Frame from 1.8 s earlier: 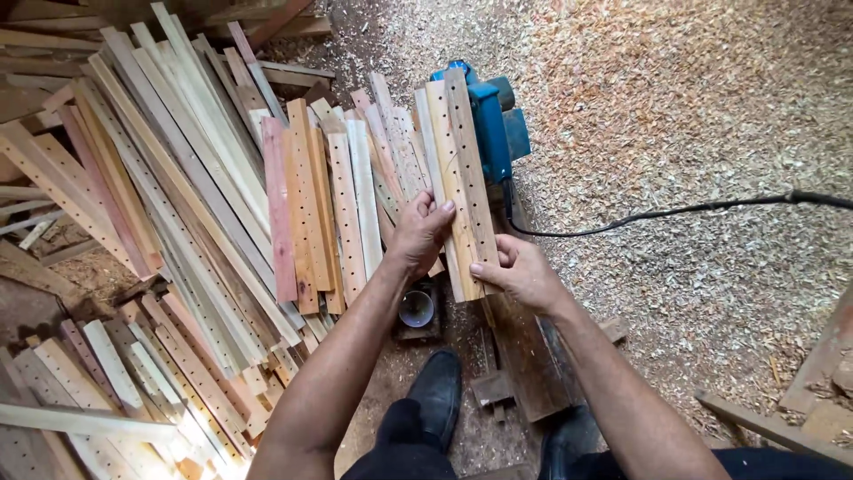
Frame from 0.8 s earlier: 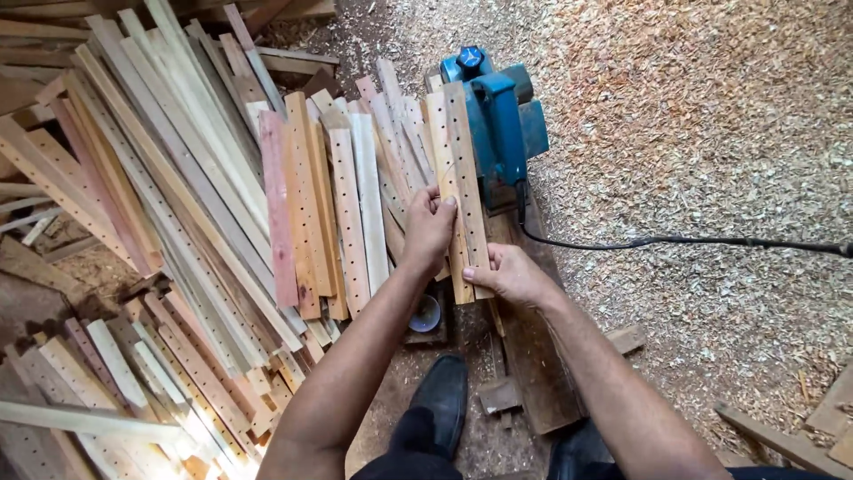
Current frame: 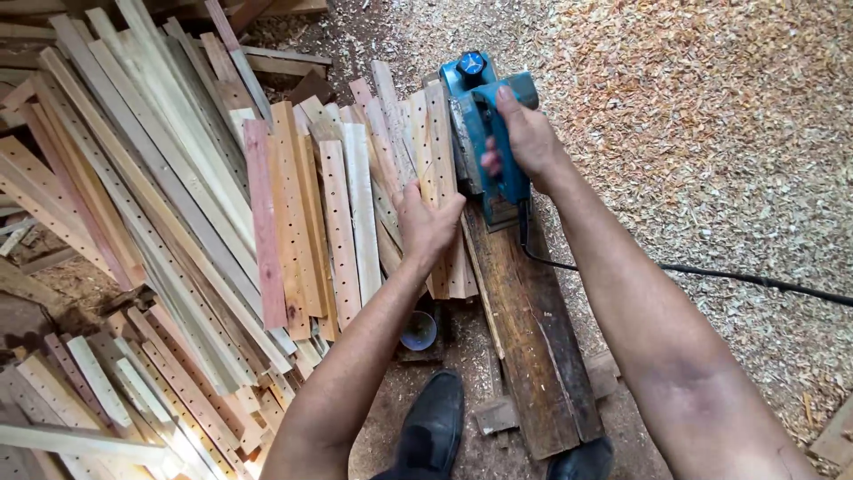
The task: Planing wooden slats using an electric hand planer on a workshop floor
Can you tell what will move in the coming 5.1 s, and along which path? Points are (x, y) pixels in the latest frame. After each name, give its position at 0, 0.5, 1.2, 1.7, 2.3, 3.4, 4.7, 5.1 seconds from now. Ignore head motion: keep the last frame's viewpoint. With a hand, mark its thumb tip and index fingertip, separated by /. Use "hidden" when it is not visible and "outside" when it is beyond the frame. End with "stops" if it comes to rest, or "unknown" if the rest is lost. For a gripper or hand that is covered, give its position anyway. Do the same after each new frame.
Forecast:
blue electric hand planer: (488, 137) (586, 204) (543, 305) (527, 272) (492, 152) (552, 219) (551, 326) (534, 317)
pair of yellow and brown drilled slats: (441, 187) (494, 182) (487, 165) (484, 150) (503, 251) (462, 223) (483, 175) (478, 175)
left hand: (456, 200)/(422, 183) (485, 186)/(518, 151) (461, 169)/(498, 145) (450, 165)/(492, 139) (411, 147)/(416, 105) (454, 225)/(462, 226) (469, 174)/(501, 159) (449, 177)/(501, 153)
right hand: (498, 88)/(487, 124) (612, 148)/(593, 185) (554, 305)/(550, 348) (535, 255)/(525, 299) (500, 103)/(491, 146) (573, 171)/(559, 210) (569, 323)/(564, 362) (547, 322)/(536, 342)

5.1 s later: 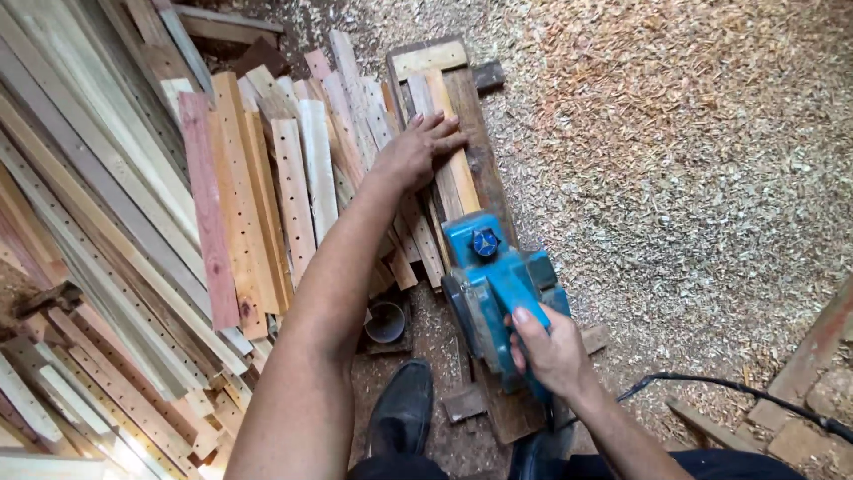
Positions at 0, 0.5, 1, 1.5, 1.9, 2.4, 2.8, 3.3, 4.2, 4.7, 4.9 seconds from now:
blue electric hand planer: (504, 304) (462, 175) (432, 83) (527, 122) (483, 121) stops
pair of yellow and brown drilled slats: (446, 157) (429, 83) (429, 83) (450, 163) (411, 169) (366, 205) (214, 233) (55, 274) hidden hidden hidden
pale whitish drilled slat: (420, 227) (420, 227) (420, 227) (420, 227) (420, 227) (420, 227) (420, 227) (420, 227) (420, 227) (383, 180) (384, 189)
left hand: (416, 159)/(469, 134) (377, 125)/(383, 73) (374, 159)/(374, 116) (478, 181)/(422, 144) (432, 196)/(399, 183) (397, 234)/(360, 215) (223, 268)/(214, 234) (128, 335)/(118, 317) (136, 271)/(135, 250) (389, 245)/(390, 231) (397, 232)/(392, 220)
right hand: (518, 311)/(507, 331) (472, 141)/(465, 183) (429, 8)/(436, 60) (548, 41)/(527, 90) (496, 57)/(483, 94) (404, 203)/(405, 189) (289, 315)/(290, 292) (148, 361)/(155, 356) (184, 268)/(179, 242) (406, 219)/(424, 218) (409, 220)/(419, 216)

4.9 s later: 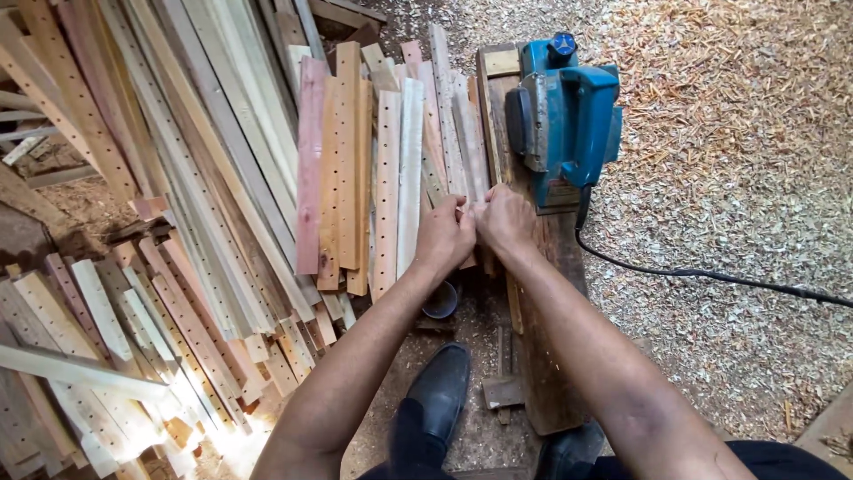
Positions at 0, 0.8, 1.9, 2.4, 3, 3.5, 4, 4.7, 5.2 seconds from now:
blue electric hand planer: (562, 120) (562, 120) (568, 289) (552, 258) (540, 183) (555, 111) (611, 241) (561, 230) (555, 217)
pale whitish drilled slat: (472, 167) (492, 174) (524, 157) (525, 140) (529, 86) (529, 86) (527, 162) (532, 130) (527, 114)
left hand: (471, 212)/(465, 202) (485, 167)/(495, 166) (532, 141)/(528, 115) (525, 116)/(526, 112) (486, 70)/(487, 50) (466, 115)/(468, 112) (526, 172)/(514, 174) (531, 113)/(533, 97) (511, 61)/(509, 91)
right hand: (477, 206)/(486, 205) (590, 119)/(602, 109) (585, 289)/(575, 325) (577, 249)/(547, 267) (572, 145)/(545, 179) (590, 39)/(566, 89) (658, 204)/(622, 228) (588, 213)/(576, 258) (580, 203)/(564, 239)

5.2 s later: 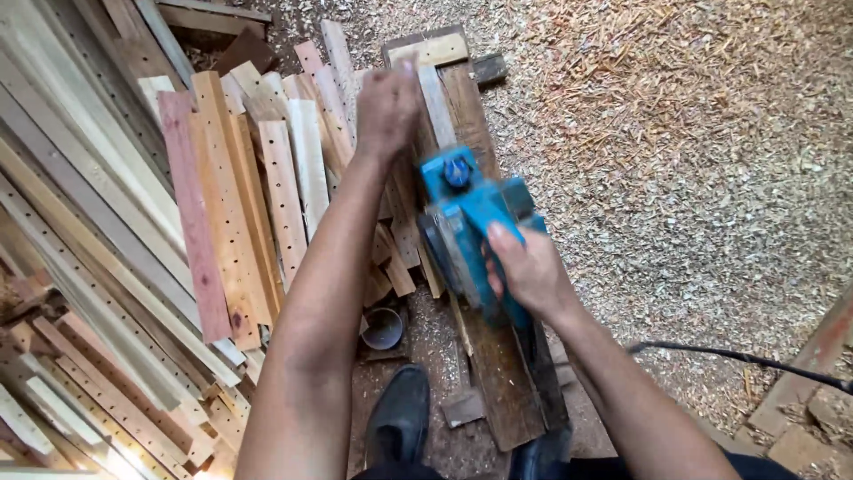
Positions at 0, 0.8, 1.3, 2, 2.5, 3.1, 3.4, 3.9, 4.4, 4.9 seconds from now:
blue electric hand planer: (480, 233) (525, 139) (465, 119) (472, 124) stops
pale whitish drilled slat: (439, 117) (450, 161) (406, 152) (75, 244) outside hidden hidden hidden hidden hidden
orange-tan drilled slats: (229, 207) (229, 207) (229, 207) (229, 207) (229, 207) (219, 207) (233, 239) (273, 235) (232, 269) (276, 277)
left hand: (406, 62)/(417, 91) (468, 191)/(444, 191) (421, 187)/(415, 188) (172, 301)/(147, 284) outside (270, 262)/(241, 254) (255, 281)/(262, 256) (241, 267)/(209, 248) (246, 273)/(256, 259) (294, 276)/(300, 267)
right hand: (494, 229)/(488, 263) (548, 61)/(525, 111) (478, 63)/(474, 112) (189, 343)/(191, 341) outside (267, 299)/(267, 285) (284, 284)/(275, 289) (318, 297)/(325, 282) (290, 338)/(299, 302) (309, 348)/(315, 317)

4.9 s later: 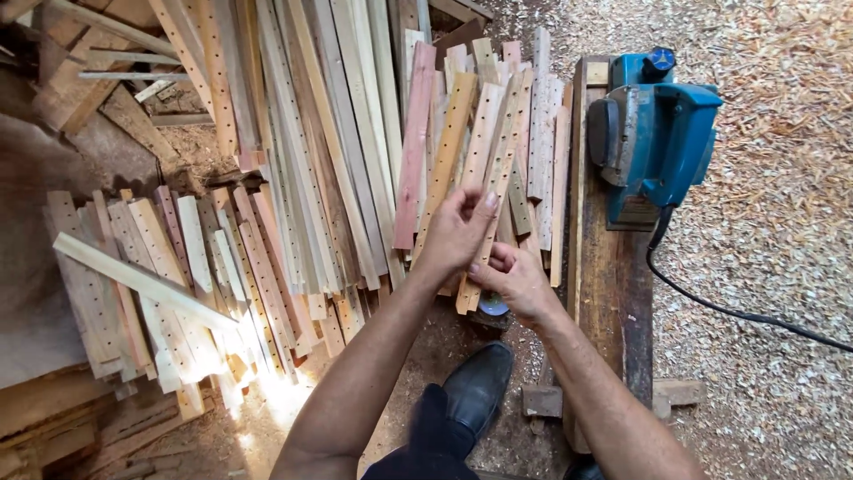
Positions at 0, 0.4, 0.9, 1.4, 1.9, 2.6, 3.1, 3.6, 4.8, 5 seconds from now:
blue electric hand planer: (653, 137) (653, 137) (653, 137) (653, 137) (653, 156) (636, 317) (633, 290) (637, 123) (639, 132) (648, 78)
orange-tan drilled slats: (496, 187) (503, 183) (581, 174) (679, 167) (667, 213) (658, 142) (671, 136) (719, 185) stops
pink wooden slat: (413, 147) (415, 140) (546, 182) (642, 149) (650, 232) (654, 156) (670, 144) (723, 191) stops
left hand: (496, 197)/(491, 196) (422, 185)/(402, 170) (540, 231)/(538, 197) (604, 216)/(602, 194) (616, 189)/(620, 186) (594, 155)/(641, 151) (611, 140)/(651, 115) (559, 101)/(579, 52) (547, 116)/(578, 55) (567, 119)/(568, 90)
right hand: (468, 268)/(470, 250) (476, 261)/(479, 247) (519, 267)/(522, 237) (630, 228)/(644, 212) (731, 100)/(690, 129) (675, 327)/(654, 350) (677, 288)/(639, 302) (703, 60)/(667, 108) (707, 76)/(671, 123) outside/(690, 48)

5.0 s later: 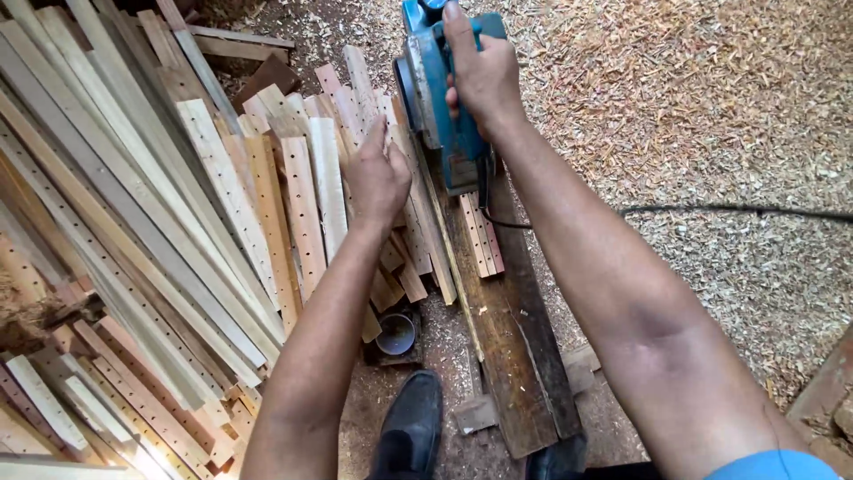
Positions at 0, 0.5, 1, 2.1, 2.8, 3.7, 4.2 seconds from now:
blue electric hand planer: (448, 87) (553, 204) (515, 222) (515, 296) (434, 106) (595, 266) (537, 313)
orange-tan drilled slats: (478, 240) (461, 188) (443, 225) (462, 165) (480, 241) (486, 186) (460, 159)
pink wooden slat: (492, 240) (476, 194) (432, 217) (460, 193) (468, 245) (498, 187) (469, 163)
left hand: (391, 146)/(382, 115) (480, 194)/(457, 190) (464, 244)/(423, 211) (465, 128)/(425, 86) (372, 136)/(360, 110) (493, 182)/(502, 176) (445, 158)/(477, 129)
right hand: (449, 6)/(455, 62) (585, 140)/(557, 175) (532, 159)/(527, 206) (532, 306)/(524, 330) (438, 24)/(442, 77) (631, 215)/(596, 240) (552, 303)/(542, 344)

